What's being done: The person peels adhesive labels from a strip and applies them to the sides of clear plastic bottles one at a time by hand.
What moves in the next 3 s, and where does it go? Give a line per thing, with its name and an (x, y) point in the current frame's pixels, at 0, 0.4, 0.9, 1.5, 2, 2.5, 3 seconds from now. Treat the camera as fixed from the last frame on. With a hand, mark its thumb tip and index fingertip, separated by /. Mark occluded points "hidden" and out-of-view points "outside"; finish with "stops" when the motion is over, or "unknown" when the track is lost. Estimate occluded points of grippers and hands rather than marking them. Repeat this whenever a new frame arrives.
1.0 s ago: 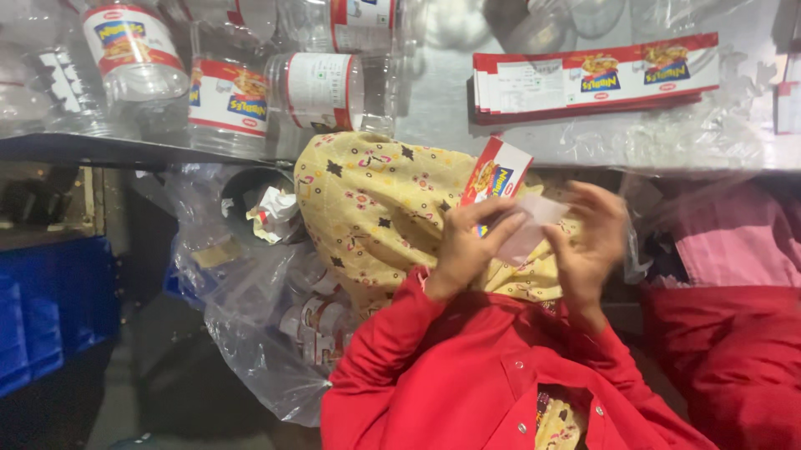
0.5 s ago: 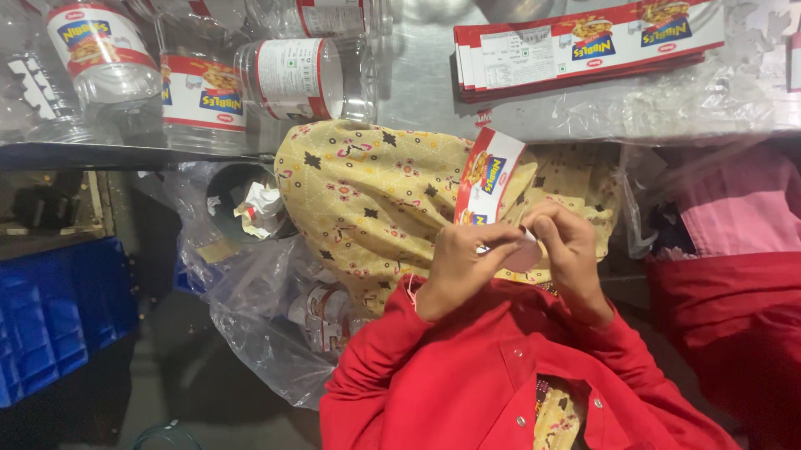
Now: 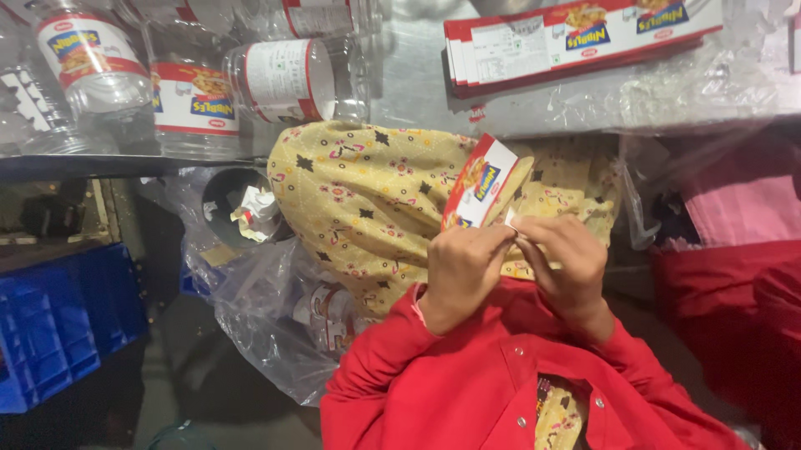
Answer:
red and white Nibbles label: (482, 190) (484, 190) (453, 185) (521, 192) (533, 205) (538, 180) (604, 188)
left hand: (510, 239)/(511, 234) (510, 249)/(515, 237) (442, 232)/(392, 190) (515, 246)/(520, 232) (520, 252)/(526, 241) (530, 247)/(555, 237) outside
right hand: (525, 232)/(527, 224) (568, 212)/(556, 219) (522, 215)/(543, 181) (529, 239)/(542, 227) (563, 230)/(558, 230) (662, 188)/(675, 170) (654, 190)/(660, 186)

